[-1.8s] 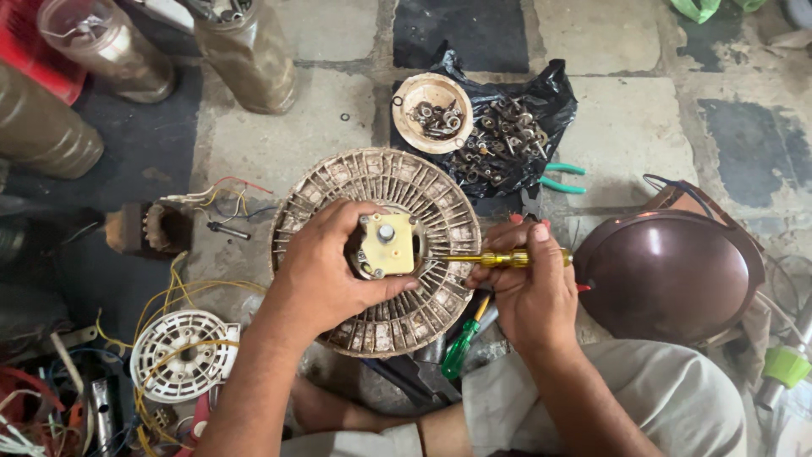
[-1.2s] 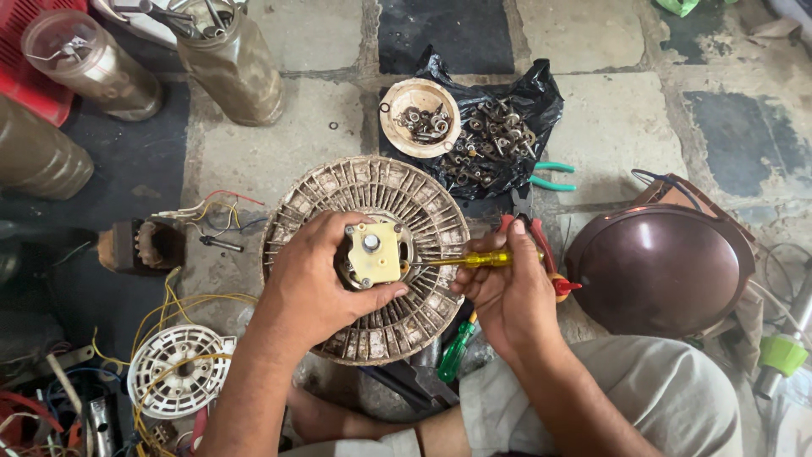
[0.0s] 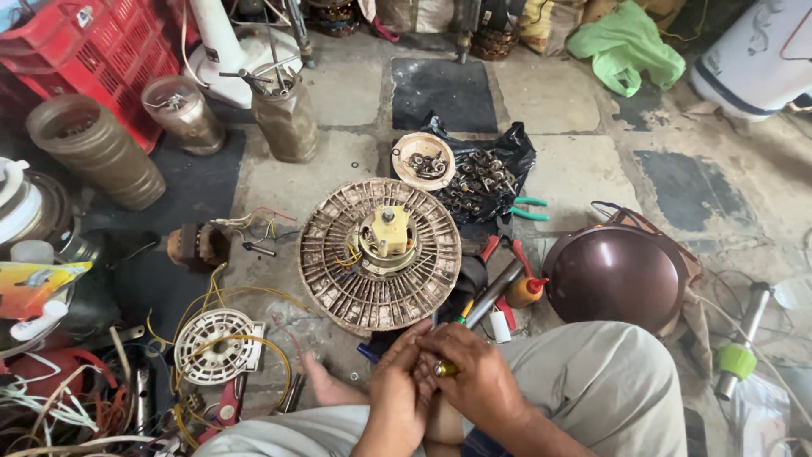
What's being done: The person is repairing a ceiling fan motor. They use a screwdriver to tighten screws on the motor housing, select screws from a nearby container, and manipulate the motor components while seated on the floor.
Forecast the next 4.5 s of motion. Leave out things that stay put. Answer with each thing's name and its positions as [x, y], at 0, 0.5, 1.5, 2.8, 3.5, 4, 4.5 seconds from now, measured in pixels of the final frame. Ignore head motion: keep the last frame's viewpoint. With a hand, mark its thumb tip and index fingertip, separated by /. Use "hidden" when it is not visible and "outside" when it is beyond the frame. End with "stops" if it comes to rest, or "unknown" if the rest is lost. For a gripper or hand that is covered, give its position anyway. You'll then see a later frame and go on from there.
yellow-handled screwdriver: [444, 369] [474, 269] [429, 230] [412, 218] [412, 208] [405, 218] [413, 213]
left hand: [413, 340]/[426, 324] [406, 293]/[355, 254] [402, 259]/[358, 215] [402, 254]/[355, 218] [402, 253]/[355, 217] [403, 255]/[355, 216] [398, 255]/[366, 196]
right hand: [428, 363]/[422, 338] [448, 274]/[455, 268] [414, 244]/[415, 239] [423, 219]/[419, 168] [408, 218]/[412, 165] [401, 234]/[386, 186] [410, 228]/[403, 181]

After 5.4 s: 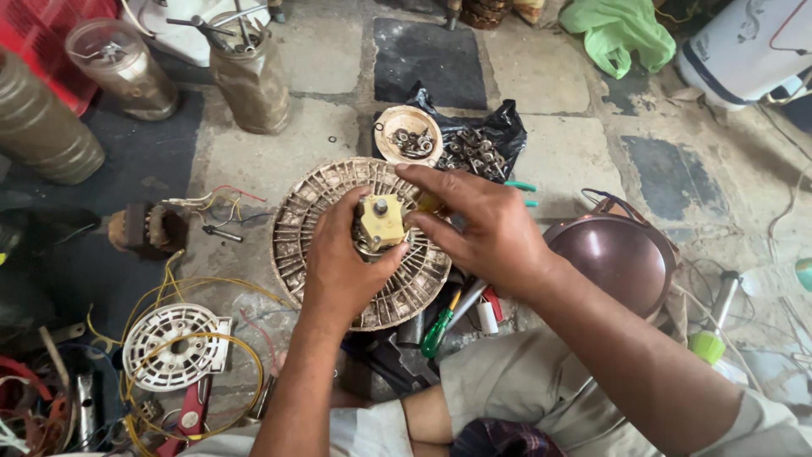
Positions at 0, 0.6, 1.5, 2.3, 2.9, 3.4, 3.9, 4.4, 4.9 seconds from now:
metal fan motor with cream gearbox: [381, 225] [382, 224] [376, 236] stops
yellow-handled screwdriver: [425, 204] [421, 208] [365, 203] [356, 209] [359, 203] [361, 202] [360, 207] [355, 203] [359, 208]
left hand: [403, 248]/[366, 185] [407, 246]/[370, 184] [391, 256]/[361, 204] stops
right hand: [417, 222]/[401, 159] [417, 218]/[397, 173] [375, 213]/[348, 158] [354, 223]/[319, 160] [354, 217]/[327, 169] [345, 218]/[319, 167] [354, 211]/[336, 157] [360, 216]/[326, 155] [366, 215]/[340, 168]

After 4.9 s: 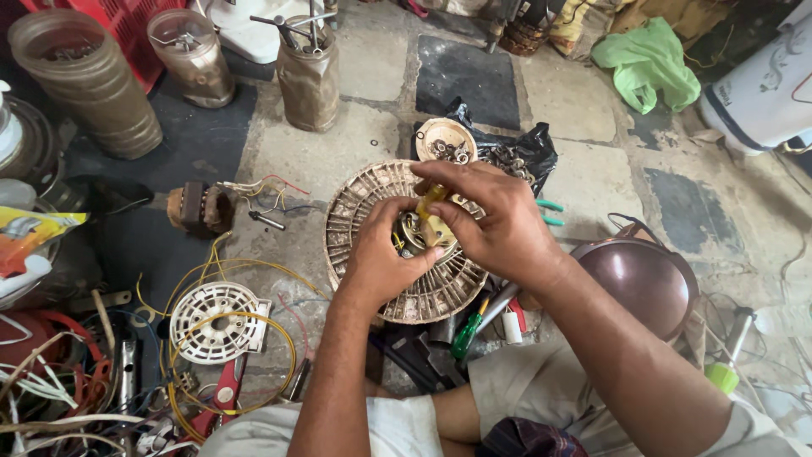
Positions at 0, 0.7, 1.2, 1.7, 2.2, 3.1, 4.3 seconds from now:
yellow-handled screwdriver: [430, 199] [481, 174] [467, 190] [439, 165] [445, 174] [434, 175] [425, 178]
left hand: [442, 251]/[415, 203] [433, 267]/[420, 213] [433, 262]/[419, 208] [442, 253]/[409, 191] [443, 255]/[411, 191] [441, 256]/[411, 194] [439, 249]/[406, 200]
right hand: [433, 207]/[420, 161] [495, 166]/[505, 116] [476, 175]/[481, 133] [436, 173]/[431, 122] [440, 174]/[435, 129] [435, 176]/[430, 137] [427, 193]/[430, 184]

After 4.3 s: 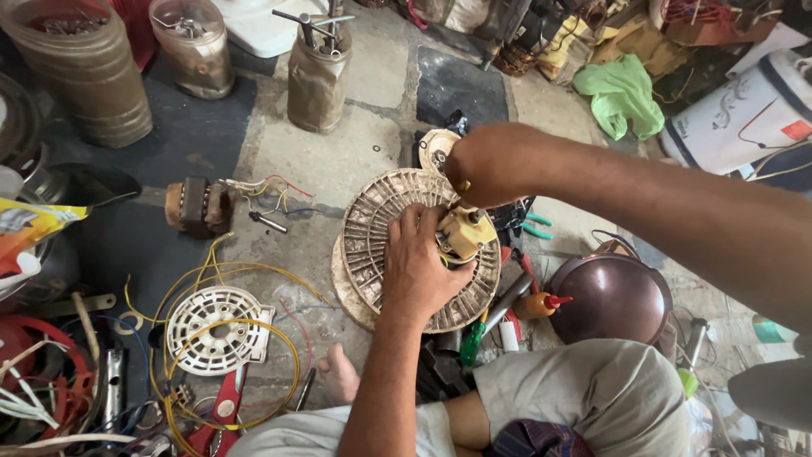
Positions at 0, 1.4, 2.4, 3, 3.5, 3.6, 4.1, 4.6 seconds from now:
metal fan motor with cream gearbox: [463, 234] [423, 236] [447, 305] [462, 307] [450, 294] [463, 289] [487, 269] [427, 278]
yellow-handled screwdriver: [462, 190] hidden outside stops
left hand: [470, 259]/[442, 210] [464, 255]/[422, 218] [438, 313]/[437, 274] [484, 345]/[460, 289] [445, 310]/[437, 272] [469, 317]/[452, 270] [438, 271]/[439, 245] [374, 245]/[388, 243]
right hand: [465, 205]/[464, 196] [534, 351]/[529, 310] [564, 361]/[561, 355] [541, 320]/[547, 358] [517, 344]/[492, 301] [514, 313]/[479, 291] [512, 233]/[476, 235] [437, 250]/[435, 217]

